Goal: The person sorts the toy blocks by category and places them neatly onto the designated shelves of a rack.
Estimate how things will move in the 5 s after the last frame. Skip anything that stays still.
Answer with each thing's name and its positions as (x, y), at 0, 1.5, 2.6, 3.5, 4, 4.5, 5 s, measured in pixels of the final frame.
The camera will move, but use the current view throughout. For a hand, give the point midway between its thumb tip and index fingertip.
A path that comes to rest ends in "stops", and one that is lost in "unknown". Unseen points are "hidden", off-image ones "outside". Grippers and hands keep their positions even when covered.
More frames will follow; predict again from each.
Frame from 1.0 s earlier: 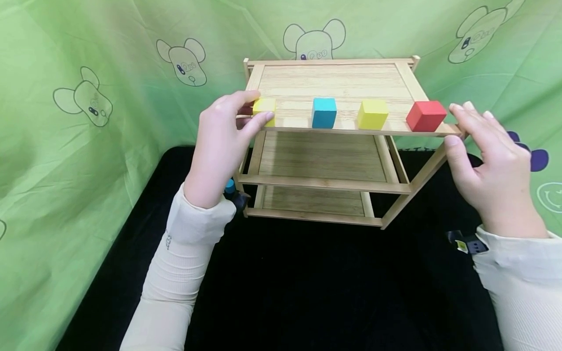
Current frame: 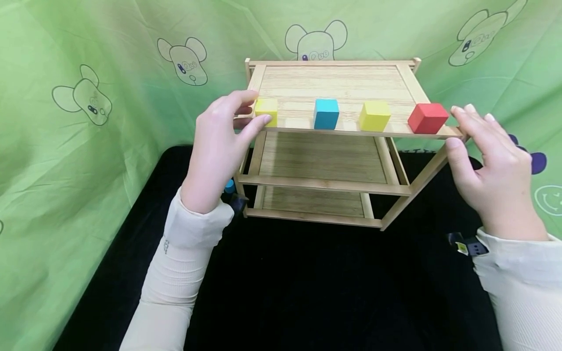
left hand: (279, 108) (230, 137) (230, 161) (228, 176) (227, 182) stops

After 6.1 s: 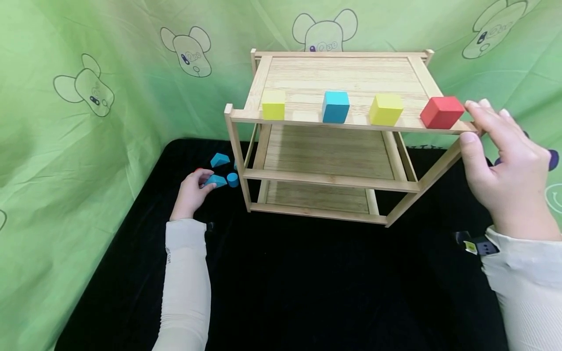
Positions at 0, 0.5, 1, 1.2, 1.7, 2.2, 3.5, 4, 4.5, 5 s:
blue triangular block: (216, 180) (216, 179) (216, 178) (215, 177) (215, 174) (216, 173) (233, 182) (254, 185) (266, 177) (279, 175)
left hand: (228, 178) (227, 177) (227, 176) (226, 176) (225, 171) (227, 170) (241, 181) (264, 183) (275, 175) (289, 172)

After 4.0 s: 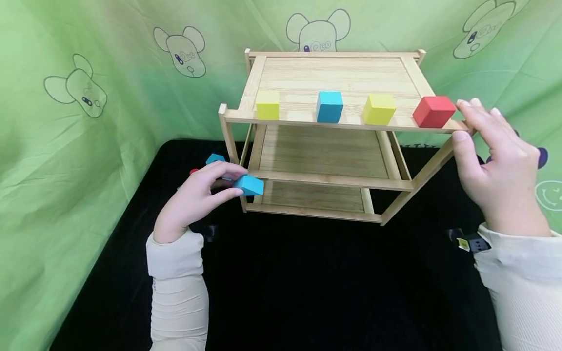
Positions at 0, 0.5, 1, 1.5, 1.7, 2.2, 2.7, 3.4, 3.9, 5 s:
blue triangular block: (249, 185) (261, 177) (274, 174) (292, 175) (304, 176) (330, 174) (355, 177) (379, 178) (387, 179) (387, 178)
left hand: (259, 183) (271, 175) (285, 172) (305, 172) (316, 173) (344, 171) (371, 173) (396, 175) (405, 176) (405, 175)

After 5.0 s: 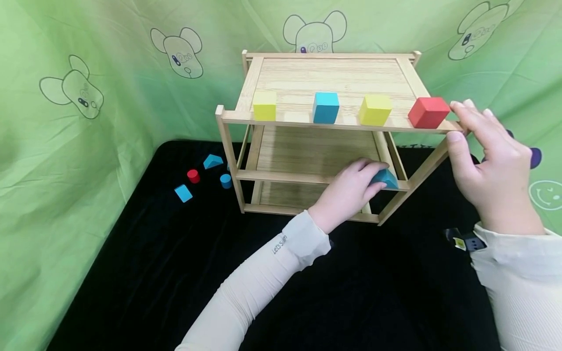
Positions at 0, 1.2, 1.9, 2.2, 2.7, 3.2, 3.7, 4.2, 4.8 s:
left hand: (401, 175) (359, 180) (326, 171) (304, 160) (255, 144) (217, 139) (198, 150) (201, 166) (189, 179)

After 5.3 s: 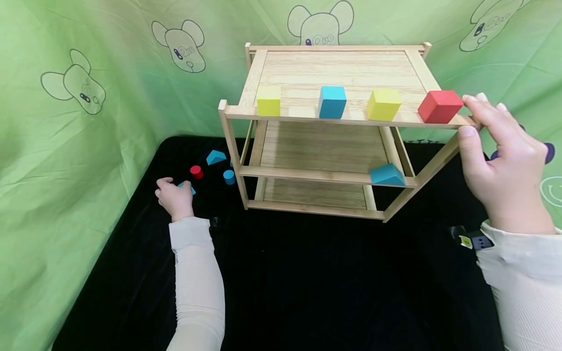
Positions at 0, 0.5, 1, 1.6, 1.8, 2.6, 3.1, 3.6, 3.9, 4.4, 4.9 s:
blue triangular block: (187, 187) (185, 186) (187, 185) (187, 183) (188, 182) (183, 176) (184, 161) (185, 152) (187, 147) (188, 143) (191, 146)
left hand: (194, 182) (198, 184) (198, 185) (200, 182) (200, 182) (196, 174) (194, 159) (194, 151) (196, 146) (198, 142) (203, 143)

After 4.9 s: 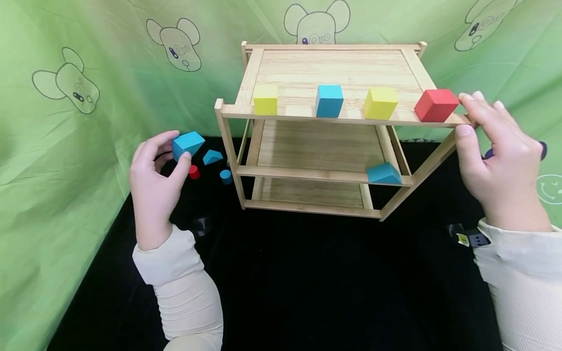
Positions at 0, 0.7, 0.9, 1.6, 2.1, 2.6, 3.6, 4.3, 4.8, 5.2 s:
blue triangular block: (187, 144) (213, 150) (221, 150) (258, 153) (276, 155) (295, 157) (324, 169) (334, 172) stops
left hand: (199, 142) (224, 148) (231, 149) (268, 152) (285, 153) (305, 154) (335, 166) (346, 168) stops

